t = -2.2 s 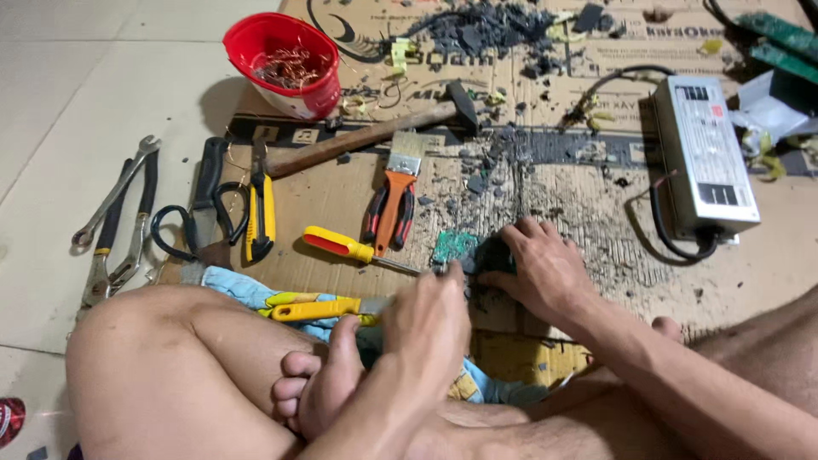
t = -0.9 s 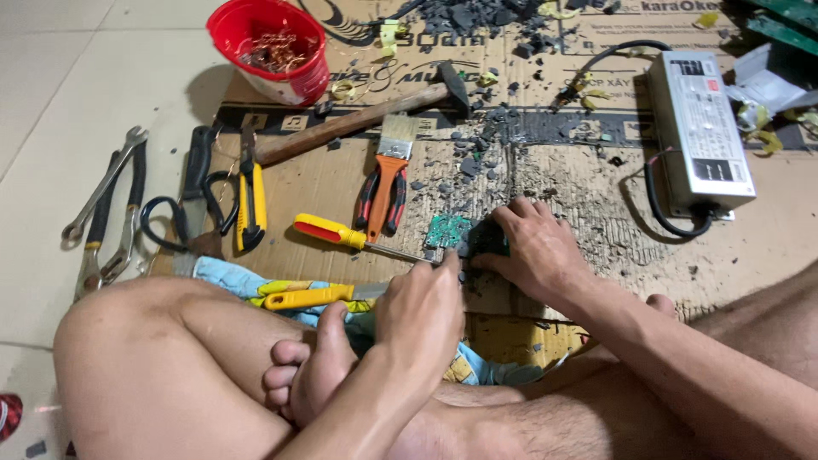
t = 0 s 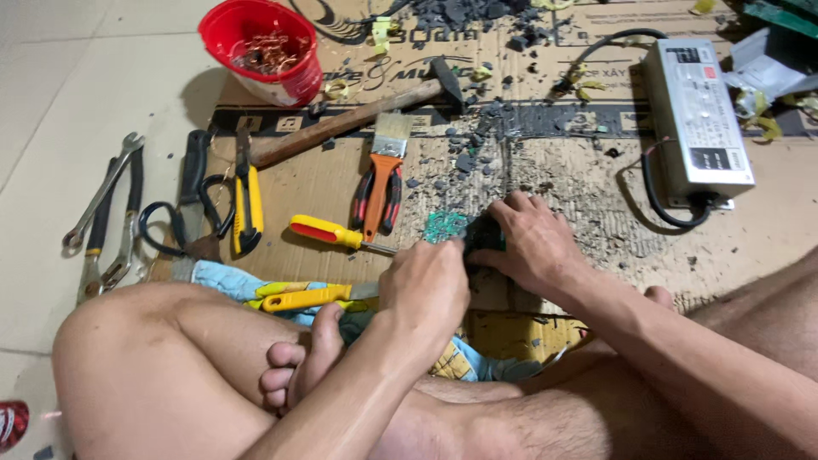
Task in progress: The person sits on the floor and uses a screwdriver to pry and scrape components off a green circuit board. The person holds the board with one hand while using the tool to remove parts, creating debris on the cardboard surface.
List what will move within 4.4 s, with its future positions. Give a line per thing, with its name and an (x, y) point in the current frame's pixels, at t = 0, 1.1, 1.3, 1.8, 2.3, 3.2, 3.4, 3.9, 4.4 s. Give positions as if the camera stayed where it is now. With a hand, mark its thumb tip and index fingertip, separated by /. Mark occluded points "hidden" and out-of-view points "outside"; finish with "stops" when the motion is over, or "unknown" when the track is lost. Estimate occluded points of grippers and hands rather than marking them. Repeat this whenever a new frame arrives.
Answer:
green circuit board: (476, 233) (475, 234) (476, 236) (475, 234) (477, 234) (491, 254) (490, 256) (491, 255) (494, 248)
left hand: (443, 269)/(461, 258) (444, 281)/(451, 247) (438, 286)/(443, 247) (441, 293)/(448, 255) (451, 282)/(458, 256) (450, 276)/(458, 252) (447, 265)/(453, 240) (455, 250)/(462, 240) (466, 248)/(470, 240)
right hand: (476, 263)/(496, 224) (475, 261)/(495, 224) (472, 261)/(496, 223) (475, 261)/(495, 224) (477, 258)/(494, 222) (476, 239)/(492, 241) (477, 242)/(495, 246) (487, 235)/(502, 240) (488, 234)/(505, 242)

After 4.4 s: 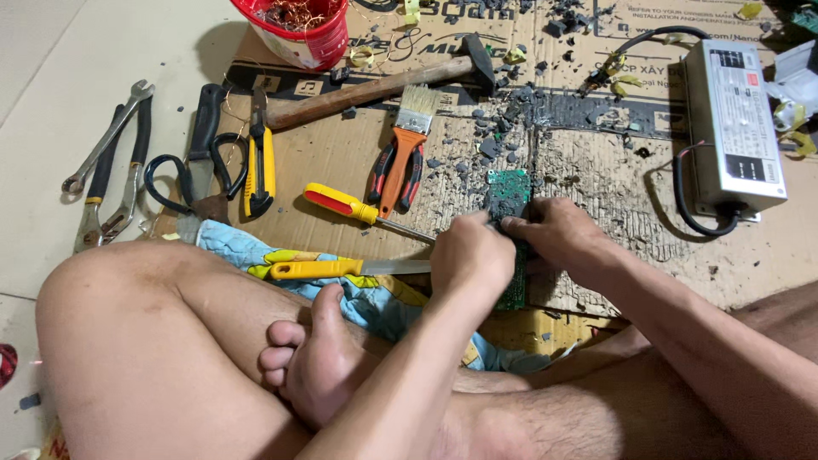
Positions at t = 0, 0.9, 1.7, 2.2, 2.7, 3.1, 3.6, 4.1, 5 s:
green circuit board: (510, 238) (532, 249) (518, 256) (511, 256) (518, 230) (515, 259) (519, 261) (519, 258) (509, 202)
left hand: (487, 234)/(489, 227) (461, 236)/(471, 224) (513, 239)/(501, 253) (507, 241)/(490, 268) (518, 242)/(524, 265) (487, 231)/(479, 244) (508, 230)/(489, 250) (500, 248)/(492, 251) (502, 258)/(501, 255)
right hand: (506, 223)/(522, 233) (519, 206)/(526, 203) (505, 234)/(521, 247) (506, 228)/(521, 241) (502, 228)/(516, 243) (505, 232)/(521, 248) (507, 227)/(525, 244) (506, 226)/(524, 245) (503, 239)/(524, 251)

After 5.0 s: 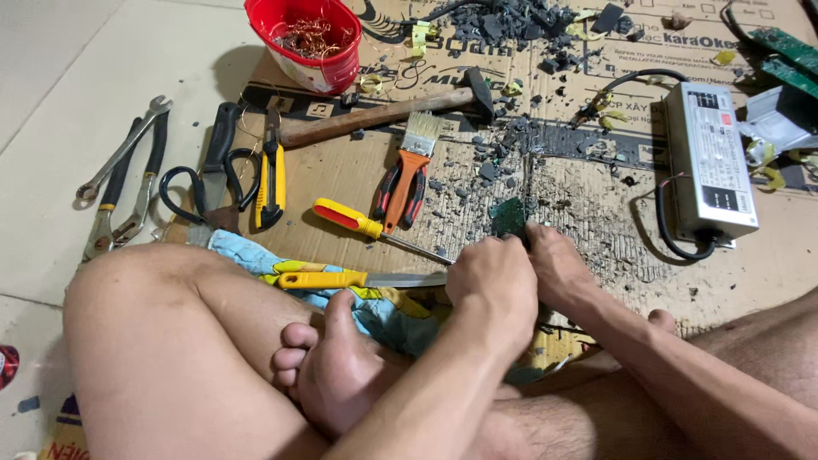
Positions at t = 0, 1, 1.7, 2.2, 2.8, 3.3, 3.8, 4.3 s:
green circuit board: (509, 224) (519, 234) (527, 264) (525, 232) (515, 243) (515, 242) (517, 241) (521, 240)
small metal screwdriver: hidden hidden (499, 233) (483, 274) (500, 256) (500, 249) hidden hidden
left hand: (503, 275)/(501, 272) (498, 273)/(492, 266) (494, 272)/(498, 250) (472, 282)/(474, 272) (477, 295)/(491, 266) (490, 294)/(489, 248) (492, 296)/(497, 260) (486, 298)/(493, 257)
right hand: (503, 258)/(522, 270) (509, 245)/(519, 262) (503, 228)/(503, 248) (512, 267)/(541, 218) (520, 263)/(526, 224) (520, 262)/(521, 218) (521, 264)/(525, 229) (525, 263)/(527, 226)

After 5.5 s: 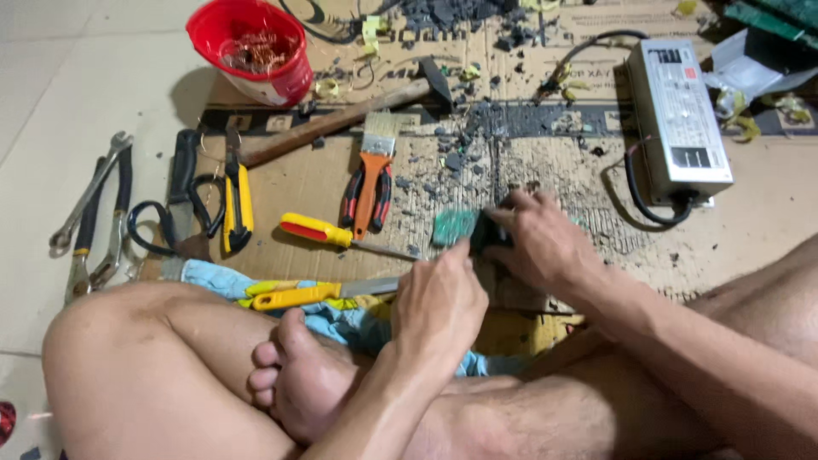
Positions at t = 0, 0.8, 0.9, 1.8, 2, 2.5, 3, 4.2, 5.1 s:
left hand: (465, 270)/(471, 246) (445, 287)/(455, 262) (443, 280)/(451, 253) (458, 284)/(462, 255) (459, 278)/(460, 247) (445, 297)/(453, 254) (437, 295)/(453, 249) (442, 303)/(459, 255) (463, 277)/(465, 255)

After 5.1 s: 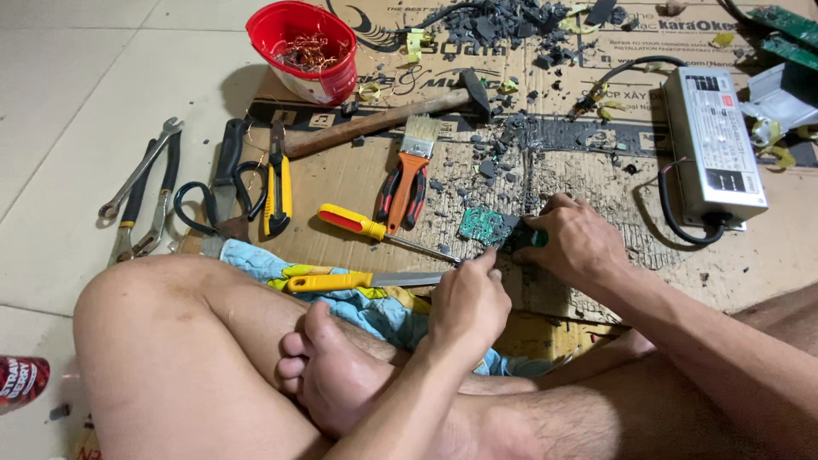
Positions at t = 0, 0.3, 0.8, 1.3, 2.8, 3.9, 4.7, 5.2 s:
left hand: (493, 275)/(494, 256) (482, 295)/(490, 256) (502, 284)/(504, 262) (484, 290)/(497, 250) (496, 278)/(499, 257) (502, 261)/(506, 240) (496, 256)/(507, 251) (484, 264)/(498, 255)
right hand: (521, 256)/(528, 224) (521, 256)/(529, 221) (521, 253)/(527, 222) (521, 255)/(530, 223) (523, 252)/(531, 219) (521, 254)/(530, 230) (514, 267)/(517, 245) (517, 258)/(530, 227)

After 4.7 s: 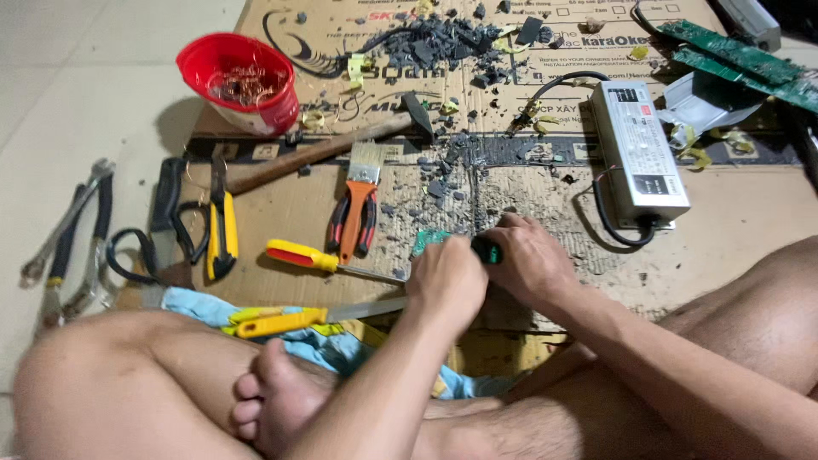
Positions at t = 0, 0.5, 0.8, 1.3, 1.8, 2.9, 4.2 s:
small metal screwdriver: hidden (469, 258) (467, 235) (467, 232) hidden hidden hidden
left hand: (464, 267)/(476, 260) (454, 276)/(468, 264) (455, 267)/(470, 259) (436, 259)/(458, 246) (452, 266)/(466, 243) (471, 268)/(471, 241) (465, 253)/(470, 249)
right hand: (484, 275)/(486, 253) (487, 266)/(498, 234) (487, 263)/(497, 233) (487, 261)/(498, 228) (486, 263)/(498, 230) stops

